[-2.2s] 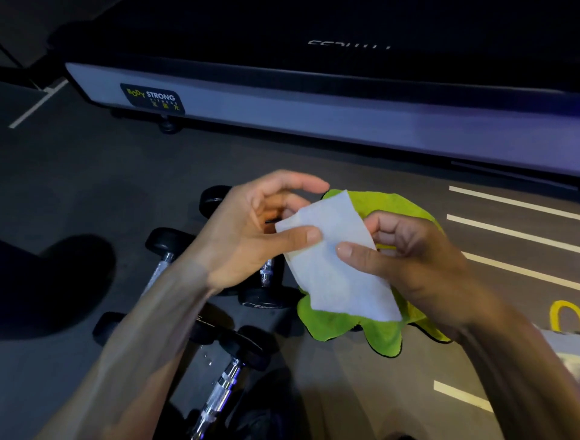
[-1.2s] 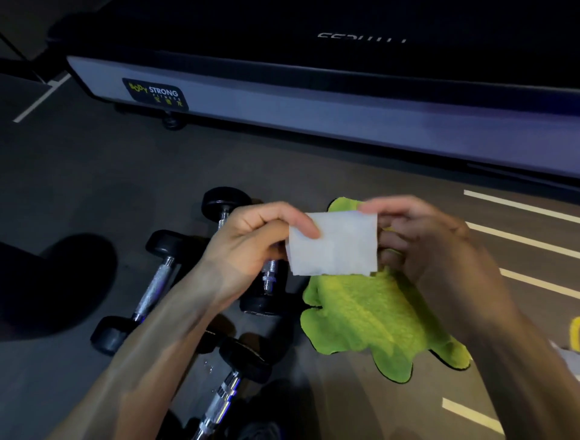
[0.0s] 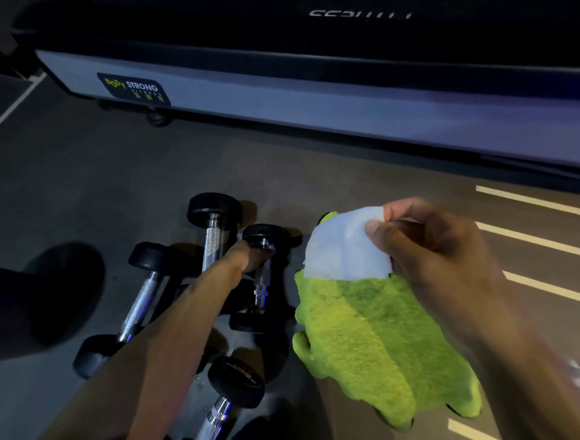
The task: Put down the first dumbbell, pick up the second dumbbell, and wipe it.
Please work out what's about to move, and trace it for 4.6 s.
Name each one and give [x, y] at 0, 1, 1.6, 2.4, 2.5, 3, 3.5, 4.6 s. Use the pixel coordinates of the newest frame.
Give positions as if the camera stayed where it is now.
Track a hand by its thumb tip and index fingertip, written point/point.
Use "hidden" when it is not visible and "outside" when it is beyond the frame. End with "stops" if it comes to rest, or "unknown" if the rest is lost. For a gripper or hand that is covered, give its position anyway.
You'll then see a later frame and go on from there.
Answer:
white wet wipe: [348, 247] [442, 339] [577, 426] [417, 382] [443, 397] [456, 337] [426, 347] [408, 370]
black dumbbell with chrome handle: [262, 281] [211, 202] [457, 392] [413, 323] [409, 320] [393, 293] [406, 306] [412, 386]
left hand: [271, 254]/[263, 258] [262, 147]/[246, 119] [544, 287]/[465, 211] [449, 211]/[442, 209] [442, 207]/[434, 203] [417, 190]/[413, 181] [444, 206]/[427, 196] [446, 208]/[478, 62]
right hand: [370, 218]/[378, 217] [500, 328]/[496, 334] outside [412, 388]/[390, 396] [378, 397]/[401, 378] [499, 321]/[483, 329] [404, 353]/[418, 314] [383, 362]/[403, 359]

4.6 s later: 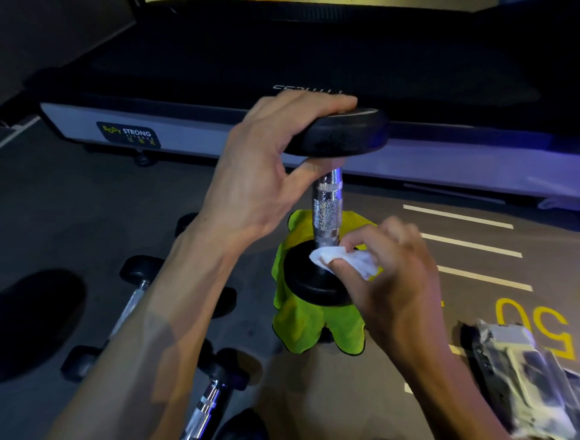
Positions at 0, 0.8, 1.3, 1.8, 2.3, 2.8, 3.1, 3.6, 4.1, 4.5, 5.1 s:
white wet wipe: [343, 260] [322, 250] [315, 221] [323, 170] [320, 173] [322, 175] [305, 181] [308, 187] [322, 172] [326, 162] [317, 195]
left hand: [339, 156]/[339, 104] [331, 116]/[341, 97] [332, 111]/[347, 96] [336, 109]/[353, 98] [323, 104]/[342, 92] [315, 107]/[334, 94] [312, 107]/[334, 91] [302, 108]/[321, 94] [305, 110]/[324, 95] [308, 107]/[327, 93] [316, 102]/[334, 92]
right hand: [330, 259]/[340, 254] [332, 257]/[329, 253] [323, 222]/[328, 213] [342, 177]/[338, 173] [340, 173]/[338, 162] [339, 171]/[337, 155] [325, 184]/[318, 167] [322, 194]/[323, 160] [331, 180]/[334, 166] [340, 169]/[335, 164] [323, 210]/[320, 208]

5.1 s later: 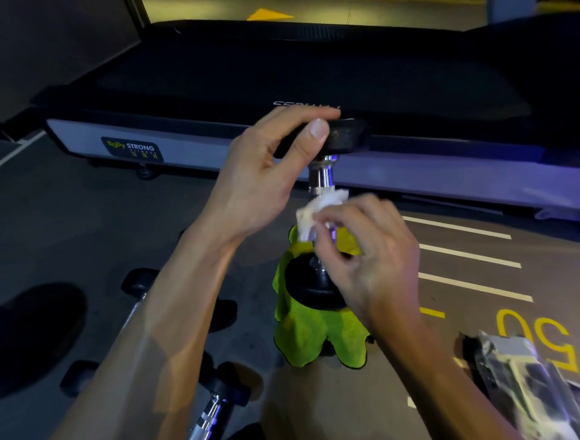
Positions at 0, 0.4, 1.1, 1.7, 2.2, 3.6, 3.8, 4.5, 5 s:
white wet wipe: [317, 210] [320, 211] [325, 261] [320, 254] [364, 253] [359, 222] [361, 188] [371, 193] [378, 213]
black dumbbell with chrome handle: [323, 214] [326, 219] [325, 219] [322, 221] [371, 222] [376, 219] [372, 217] stops
left hand: [316, 124]/[333, 114] [324, 131]/[342, 119] [319, 135]/[334, 122] [343, 174]/[328, 126] [376, 179]/[375, 131] [388, 147]/[392, 131] [380, 136]/[383, 123] [381, 137]/[387, 128] [372, 136]/[381, 127]
right hand: [324, 224]/[321, 223] [323, 230]/[324, 229] [326, 270]/[342, 278] [313, 263]/[321, 245] [355, 256]/[366, 244] [363, 236]/[371, 233] [371, 202]/[368, 194] [381, 202]/[380, 189] [389, 218]/[387, 216]

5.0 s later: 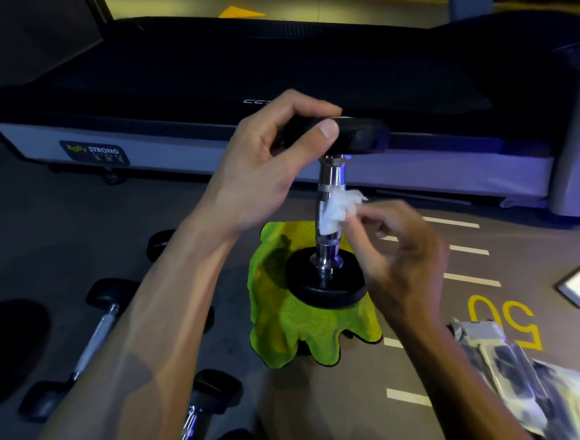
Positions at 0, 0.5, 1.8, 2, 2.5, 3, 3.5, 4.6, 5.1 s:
white wet wipe: [339, 209] [316, 232] [309, 254] [306, 255] [303, 256] [307, 260] [314, 259] [323, 259] [298, 228]
black dumbbell with chrome handle: [330, 212] [331, 209] [308, 214] [306, 218] stops
left hand: [324, 130]/[334, 120] [325, 129]/[332, 119] [291, 130]/[298, 125] [309, 134]/[292, 130] [308, 134]/[293, 129] [308, 131]/[293, 129] [306, 132]/[294, 129] [307, 132]/[301, 125] [295, 131]/[300, 129]
right hand: [350, 213]/[348, 212] [318, 248]/[330, 250] [310, 268]/[324, 270] [308, 267]/[323, 268] [308, 264]/[312, 265] [313, 268]/[314, 265] [325, 265]/[329, 261] [326, 266]/[330, 266] [305, 229]/[305, 226]

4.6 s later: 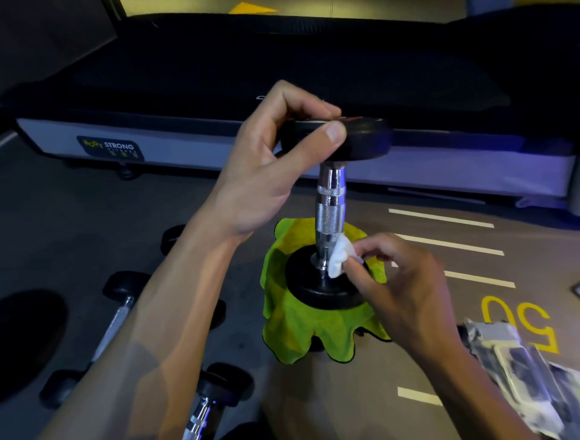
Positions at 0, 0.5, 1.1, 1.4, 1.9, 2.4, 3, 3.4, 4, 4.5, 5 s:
white wet wipe: [342, 256] [319, 224] [328, 195] [347, 179] [368, 184] [382, 182] [344, 175] [317, 215] [310, 242] [313, 255] [337, 252]
black dumbbell with chrome handle: [331, 212] [328, 213] [332, 217] [335, 215] [336, 217] [331, 216] [318, 214] [308, 207] [305, 211] [306, 207] [312, 212]
left hand: [334, 127]/[328, 120] [320, 126]/[326, 124] [331, 124]/[338, 123] [335, 120]/[342, 120] [338, 127]/[343, 124] [328, 128]/[334, 127] [304, 123]/[313, 121] [286, 121]/[303, 118] [279, 126]/[295, 125] [280, 121]/[298, 119] [291, 123]/[305, 121]
right hand: [345, 263]/[349, 262] [325, 225]/[326, 222] [342, 193]/[347, 201] [364, 173]/[377, 180] [376, 167]/[388, 181] [388, 173]/[396, 182] [335, 195]/[342, 187] [323, 224]/[324, 225] [317, 255]/[311, 255] [320, 268]/[314, 268] [337, 262]/[337, 267]

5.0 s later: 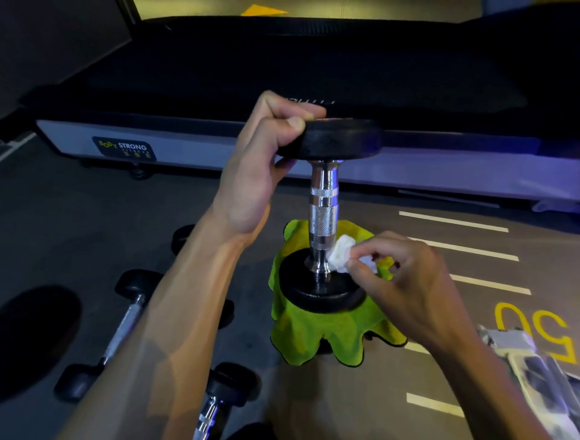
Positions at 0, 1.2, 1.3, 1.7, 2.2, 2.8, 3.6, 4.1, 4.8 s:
white wet wipe: [347, 255] [346, 246] [354, 243] [353, 252] [344, 258] [354, 256] [346, 256] [341, 204] [339, 182]
black dumbbell with chrome handle: [324, 215] [336, 217] [344, 213] [342, 209] [341, 205] [344, 205] [345, 207] [342, 207] [340, 207]
left hand: [304, 125]/[319, 124] [306, 125]/[325, 125] [322, 121]/[331, 124] [310, 109]/[327, 122] [313, 103]/[330, 115] [319, 101]/[333, 116] [345, 108]/[327, 123] [342, 110]/[323, 125] [340, 106]/[323, 123]
right hand: [347, 265]/[347, 270] [324, 260]/[348, 253] [329, 257]/[355, 250] [338, 263]/[347, 266] [342, 267]/[344, 272] [352, 264]/[355, 274] [341, 259]/[333, 259] [346, 208]/[337, 205] [348, 181]/[337, 168]

